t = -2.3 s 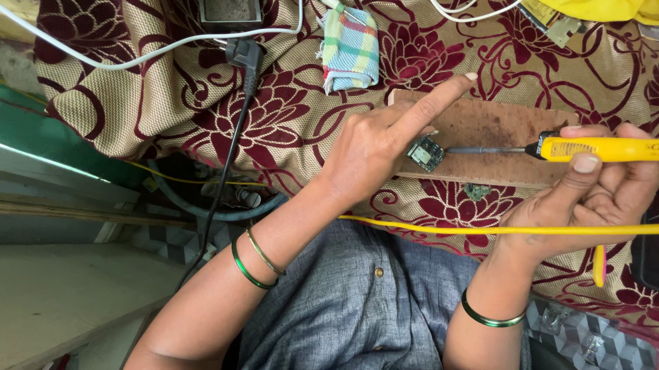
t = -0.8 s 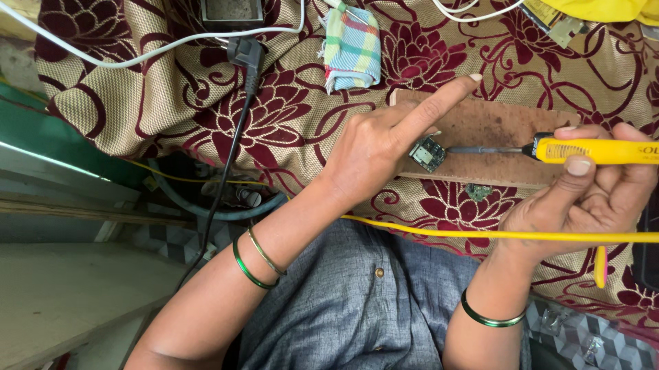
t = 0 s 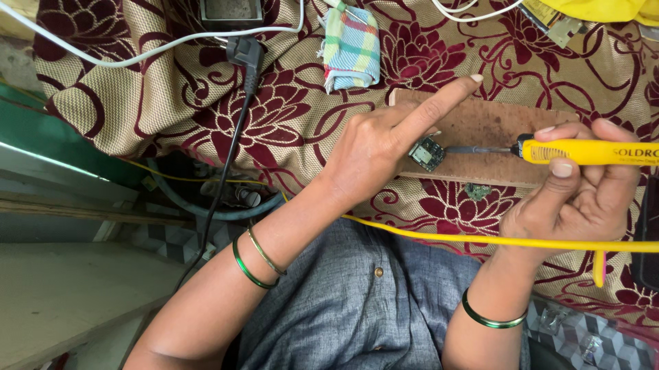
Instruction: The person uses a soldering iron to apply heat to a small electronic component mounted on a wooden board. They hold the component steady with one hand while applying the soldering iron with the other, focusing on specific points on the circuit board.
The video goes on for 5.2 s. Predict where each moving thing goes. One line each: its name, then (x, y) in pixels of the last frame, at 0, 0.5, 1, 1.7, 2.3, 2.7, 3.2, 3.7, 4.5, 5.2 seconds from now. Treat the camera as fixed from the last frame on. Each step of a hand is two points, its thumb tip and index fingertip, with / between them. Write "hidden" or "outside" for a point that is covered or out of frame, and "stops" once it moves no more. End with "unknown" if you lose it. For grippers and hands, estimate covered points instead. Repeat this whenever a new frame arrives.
yellow soldering iron: (569, 152) (581, 160) (577, 157) (575, 155) (572, 156) (572, 155) (572, 155) (572, 155) (576, 157) (563, 153)
left hand: (422, 126)/(457, 83) (422, 127)/(460, 84) (415, 127)/(464, 86) (431, 126)/(462, 75) (428, 133)/(453, 85) (435, 135)/(466, 87) (430, 135)/(459, 90) (429, 132)/(459, 89) (430, 133)/(467, 86) (439, 136)/(468, 81)
right hand: (565, 149)/(593, 134) (582, 156)/(611, 142) (579, 156)/(604, 139) (575, 153)/(601, 135) (571, 152)/(600, 134) (570, 151)/(598, 133) (572, 150)/(601, 133) (571, 151)/(598, 132) (577, 156)/(604, 140) (564, 154)/(589, 140)

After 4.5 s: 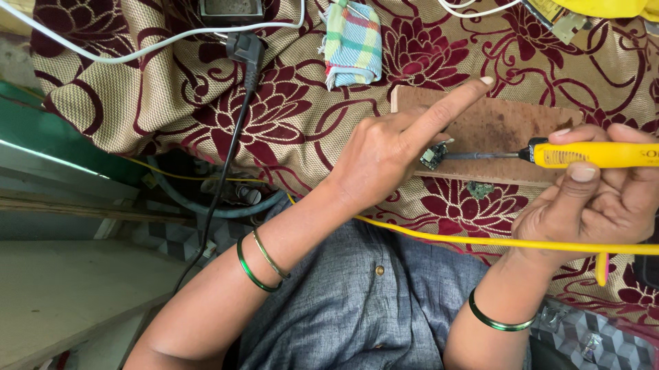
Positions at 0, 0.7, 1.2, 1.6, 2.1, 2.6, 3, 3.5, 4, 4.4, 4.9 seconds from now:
yellow soldering iron: (581, 155) (568, 151) (575, 155) (572, 157) (563, 165) (597, 161) (579, 156) (598, 156) (583, 154) (574, 152) (570, 156)
left hand: (432, 131)/(471, 83) (441, 134)/(473, 78) (441, 135)/(462, 83) (440, 134)/(460, 80) (423, 133)/(470, 86) (420, 129)/(467, 82) (426, 128)/(472, 80) (425, 133)/(455, 84) (432, 134)/(457, 88) (429, 136)/(461, 88) (440, 135)/(464, 78)
right hand: (582, 155)/(610, 138) (569, 153)/(595, 138) (578, 150)/(605, 138) (571, 159)/(599, 142) (564, 160)/(587, 148) (587, 162)/(612, 147) (582, 154)/(606, 143) (603, 159)/(633, 141) (587, 154)/(617, 140) (578, 149)/(606, 138) (570, 153)/(597, 140)

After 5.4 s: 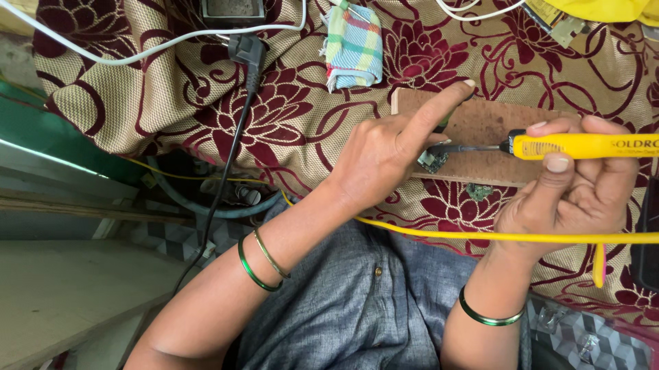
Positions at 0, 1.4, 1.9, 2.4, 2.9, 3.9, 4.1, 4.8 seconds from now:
yellow soldering iron: (561, 146) (563, 143) (605, 154) (595, 153) (593, 155) (590, 160) stops
green and black screwdriver: (445, 120) (441, 122) (441, 119) (441, 119) (443, 118) (445, 118) (432, 102) (429, 104)
left hand: (440, 137)/(454, 87) (430, 138)/(456, 83) (435, 137)/(458, 83) (438, 141)/(456, 84) (437, 138)/(459, 81) (441, 140)/(457, 88) (432, 124)/(443, 75) (431, 123)/(440, 72)
right hand: (558, 144)/(583, 131) (561, 141)/(585, 127) (611, 152)/(636, 140) (595, 151)/(618, 141) (595, 152)/(619, 142) (589, 158)/(609, 144) stops

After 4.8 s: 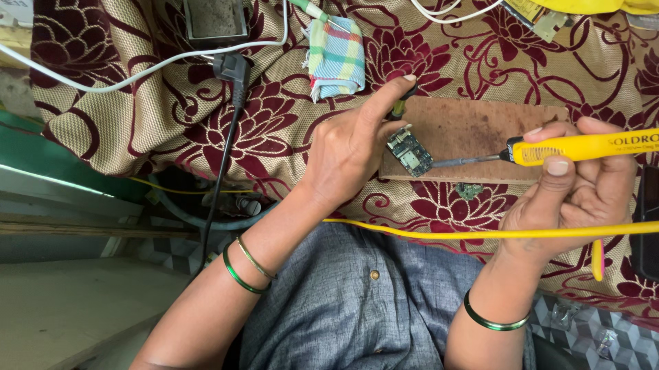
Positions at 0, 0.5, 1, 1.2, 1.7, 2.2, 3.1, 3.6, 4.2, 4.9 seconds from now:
yellow soldering iron: (559, 150) (558, 149) (579, 150) (571, 148) (554, 145) (547, 145) (582, 147) (577, 147) (565, 148) (562, 148)
green and black screwdriver: (398, 107) (396, 105) (403, 107) (403, 107) (403, 108) (400, 107) (401, 107) (404, 107) (405, 108) (414, 117)
left hand: (405, 124)/(403, 76) (402, 123)/(401, 71) (404, 121)/(409, 79) (405, 122)/(409, 81) (406, 121)/(412, 75) (404, 122)/(410, 73) (406, 121)/(406, 79) (408, 123)/(409, 79) (408, 123)/(413, 76) (415, 134)/(422, 87)
right hand: (557, 150)/(578, 133) (555, 153)/(575, 133) (583, 148)/(607, 138) (573, 147)/(601, 136) (554, 142)/(574, 134) (546, 142)/(570, 133) (583, 150)/(609, 135) (579, 147)/(603, 134) (563, 149)/(587, 137) (561, 148)/(584, 137)

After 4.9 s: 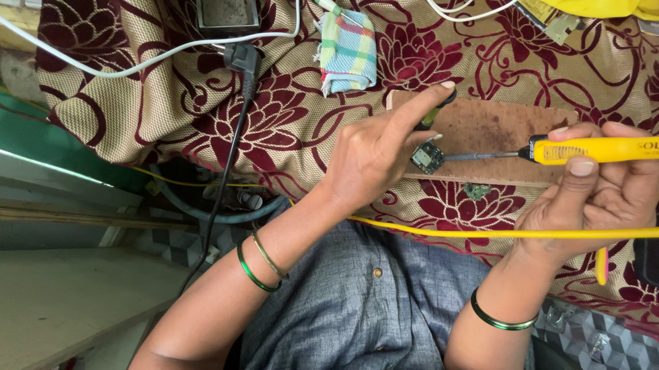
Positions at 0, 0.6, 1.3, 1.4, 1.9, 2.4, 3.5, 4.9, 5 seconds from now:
yellow soldering iron: (580, 151) (580, 153) (578, 152) (577, 152) (575, 151) (584, 154) (581, 157) (568, 158) (574, 158)
green and black screwdriver: (430, 115) (419, 108) (429, 115) (429, 116) (432, 123) (430, 124) hidden hidden hidden
left hand: (430, 132)/(442, 83) (423, 126)/(424, 79) (433, 133)/(432, 87) (432, 135)/(432, 88) (432, 136)/(439, 94) (428, 134)/(439, 91) stops

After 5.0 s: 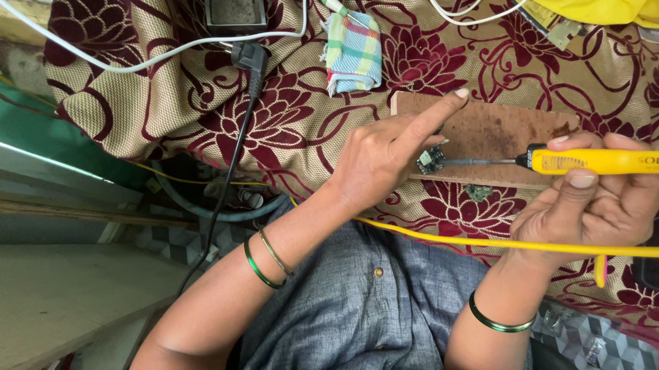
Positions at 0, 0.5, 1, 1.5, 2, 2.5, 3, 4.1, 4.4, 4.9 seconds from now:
yellow soldering iron: (579, 161) (571, 160) (565, 158) (585, 159) (582, 157) (580, 153) (580, 167) (588, 164) stops
small green circuit board: (430, 158) (431, 159) (432, 159) (433, 159) (433, 159) (432, 159) (432, 160) (452, 158) stops
right hand: (581, 158)/(605, 146) (572, 160)/(596, 146) (565, 157)/(585, 144) (584, 159)/(607, 148) (583, 158)/(606, 148) (573, 151)/(599, 142) (623, 177)/(604, 159) (600, 160)/(634, 152) (598, 163)/(633, 154) (594, 160)/(639, 139)

